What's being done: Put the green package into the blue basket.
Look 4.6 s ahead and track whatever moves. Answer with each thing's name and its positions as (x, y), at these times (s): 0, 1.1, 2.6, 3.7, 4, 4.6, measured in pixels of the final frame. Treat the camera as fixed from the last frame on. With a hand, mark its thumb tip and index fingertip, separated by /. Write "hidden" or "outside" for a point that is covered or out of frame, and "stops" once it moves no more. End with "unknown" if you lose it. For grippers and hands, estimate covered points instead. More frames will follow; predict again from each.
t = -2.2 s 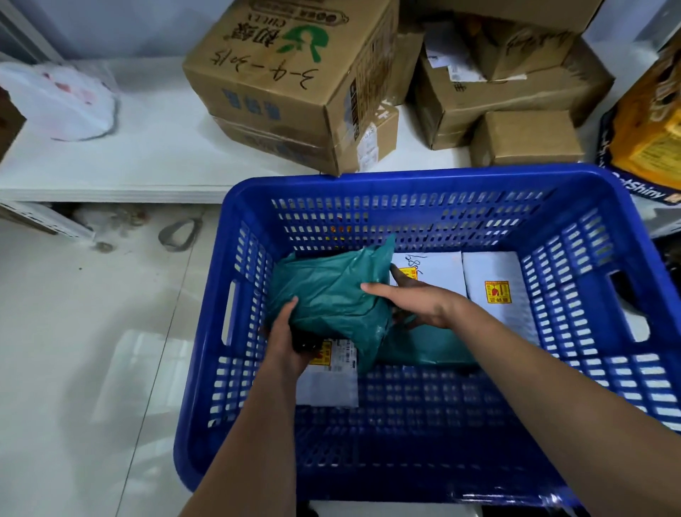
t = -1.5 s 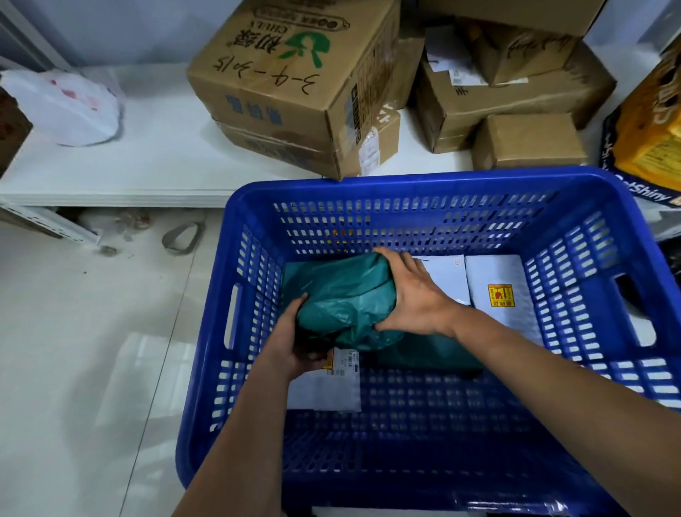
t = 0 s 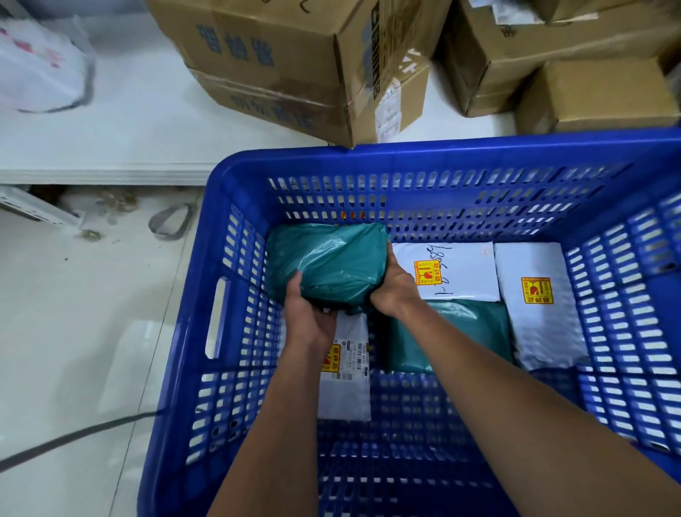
left hand: (303, 272)/(316, 270) (317, 288)/(313, 287) unknown
right hand: (363, 280)/(375, 241) (380, 300)/(367, 235) unknown

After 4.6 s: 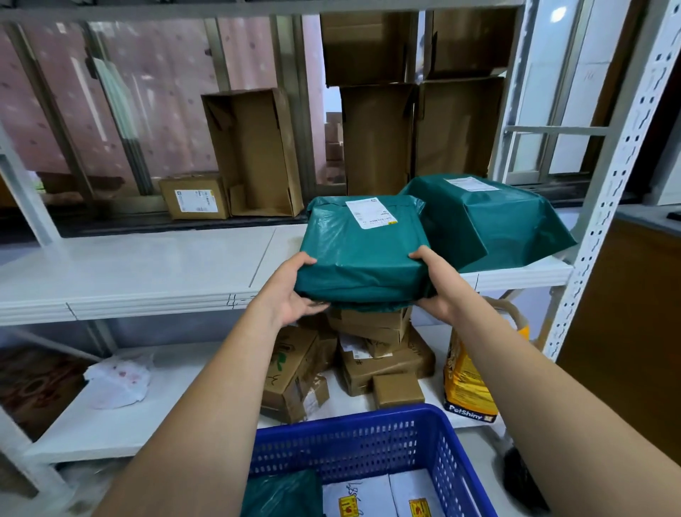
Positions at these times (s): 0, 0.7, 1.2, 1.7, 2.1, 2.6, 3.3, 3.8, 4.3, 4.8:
boxy green package with white label: (362, 247) (357, 287) (346, 357) (322, 402) (319, 376) (295, 346) (303, 395) (338, 491) (356, 507) (362, 508)
small green package with yellow sticker: (367, 307) (365, 275) (363, 253) (312, 280) (395, 336) (373, 246) (377, 256) (377, 256) (377, 256) hidden
left hand: (321, 263)/(317, 265) (316, 300)/(325, 307) (310, 392)/(314, 380) (278, 432)/(289, 432) (268, 413)/(282, 410) (249, 387)/(266, 379) (258, 434)/(268, 419) outside/(299, 468) outside (338, 493)/(337, 469)
right hand: (406, 256)/(403, 257) (400, 308)/(388, 313) (387, 397)/(381, 373) (375, 370)/(365, 369) (376, 353)/(372, 353) (392, 257)/(393, 260) (355, 340)/(356, 340) (369, 490)/(368, 448) outside/(386, 510) outside/(394, 503)

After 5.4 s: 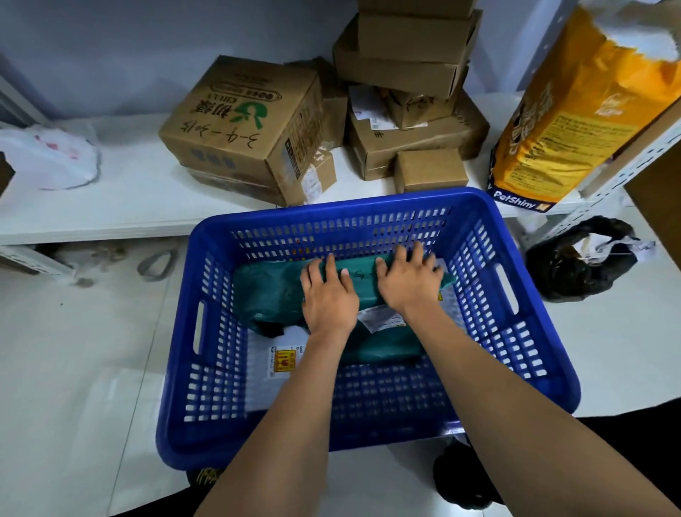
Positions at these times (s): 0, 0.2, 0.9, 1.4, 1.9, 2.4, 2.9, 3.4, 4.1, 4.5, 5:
boxy green package with white label: (365, 290) (369, 296) (371, 295) (374, 302) (377, 318) (405, 311) (378, 303) (393, 300) (389, 303) (389, 306) (392, 324)
left hand: (344, 269)/(329, 254) (341, 262)/(305, 261) (325, 250)/(324, 286) (325, 279)/(344, 311) (331, 318)/(343, 332) (353, 300)/(353, 303) (337, 341)/(324, 317) (364, 275)/(358, 258) (331, 258)/(333, 269) (346, 274)/(349, 300) (348, 295)/(351, 310)
right hand: (383, 259)/(403, 251) (396, 251)/(429, 247) (418, 240)/(402, 285) (399, 274)/(403, 304) (413, 308)/(402, 324) (445, 289)/(431, 296) (409, 331)/(410, 305) (465, 295)/(465, 293) (434, 247)/(441, 258) (426, 265)/(419, 288) (433, 301)/(427, 313)

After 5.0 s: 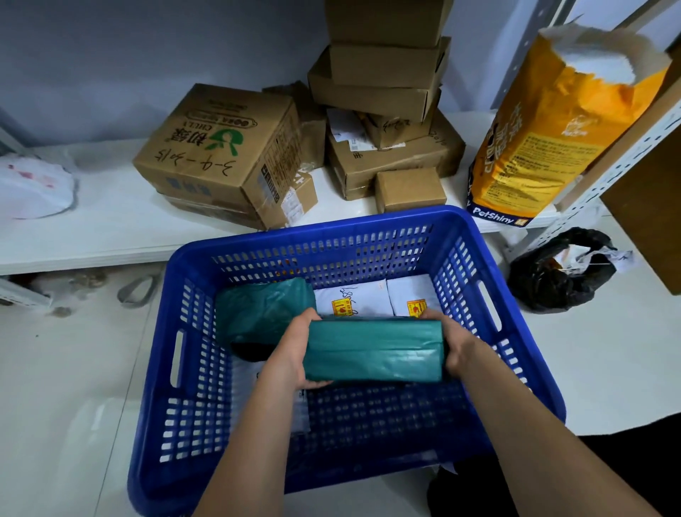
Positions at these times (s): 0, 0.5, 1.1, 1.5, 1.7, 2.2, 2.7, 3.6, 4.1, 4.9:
boxy green package with white label: (373, 349) (389, 333) (376, 331) (365, 327) (362, 327) (359, 327) (356, 326) (387, 381) stops
left hand: (330, 319)/(333, 334) (346, 347)/(354, 345) (343, 379)/(345, 362) (345, 358)/(335, 357) (334, 342)/(325, 361) (322, 348)/(328, 366) (319, 346)/(326, 376) (240, 20)/(240, 77) outside (301, 6)/(290, 46)
right hand: (416, 321)/(410, 334) (435, 313)/(418, 316) (424, 336)/(407, 334) (397, 326)/(389, 327) (385, 308)/(389, 305) (410, 339)/(411, 346) (397, 326)/(408, 352) (469, 40)/(443, 64) outside (445, 11)/(442, 38)

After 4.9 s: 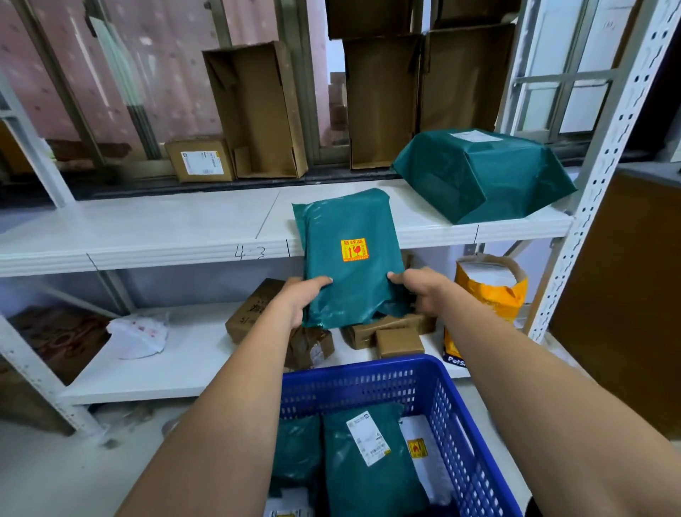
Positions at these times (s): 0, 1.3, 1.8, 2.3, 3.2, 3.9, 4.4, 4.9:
small green package with yellow sticker: (351, 259) (366, 439) (352, 452) (364, 456) (367, 469) (369, 456) (371, 462) (368, 473)
left hand: (334, 279)/(328, 286) (367, 438)/(352, 413) (338, 436)/(348, 430) (360, 443)/(354, 418) (375, 457)/(359, 444) (370, 440)/(356, 430) (336, 433)/(342, 444) (335, 450)/(347, 453)
right hand: (387, 279)/(389, 283) (387, 413)/(380, 426) (349, 421)/(357, 412) (366, 439)/(372, 404) (366, 412)/(374, 439) (388, 419)/(390, 437) (402, 434)/(397, 440) (400, 449)/(383, 472)

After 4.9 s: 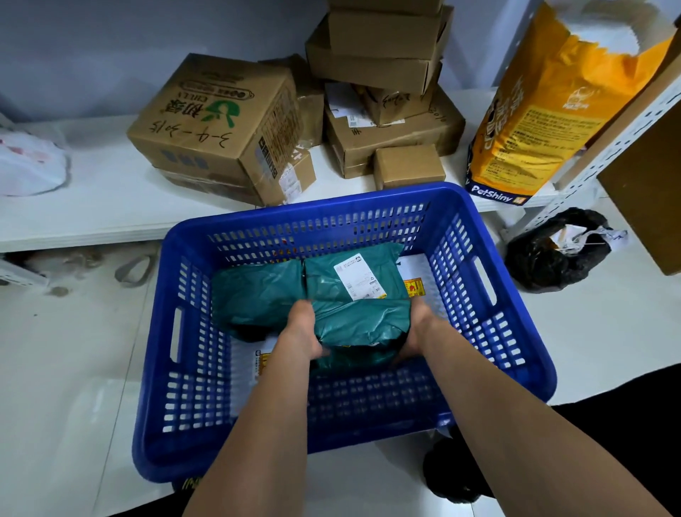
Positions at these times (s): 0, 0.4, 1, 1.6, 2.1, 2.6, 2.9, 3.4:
small green package with yellow sticker: (362, 323) (360, 341) (345, 296) (328, 309) (343, 309) (342, 322) (332, 314) (335, 311)
left hand: (320, 303)/(337, 305) (329, 317)/(335, 332) (316, 328)/(306, 311) (294, 277)/(295, 289) (312, 269)/(304, 245) (340, 289)/(340, 294) (299, 281)/(303, 315) (303, 291)/(311, 301)
right hand: (403, 297)/(380, 320) (392, 322)/(378, 338) (372, 305)/(375, 282) (348, 268)/(352, 270) (374, 281)/(371, 281) (338, 253)/(343, 272) (356, 264)/(359, 288) (376, 274)/(373, 278)

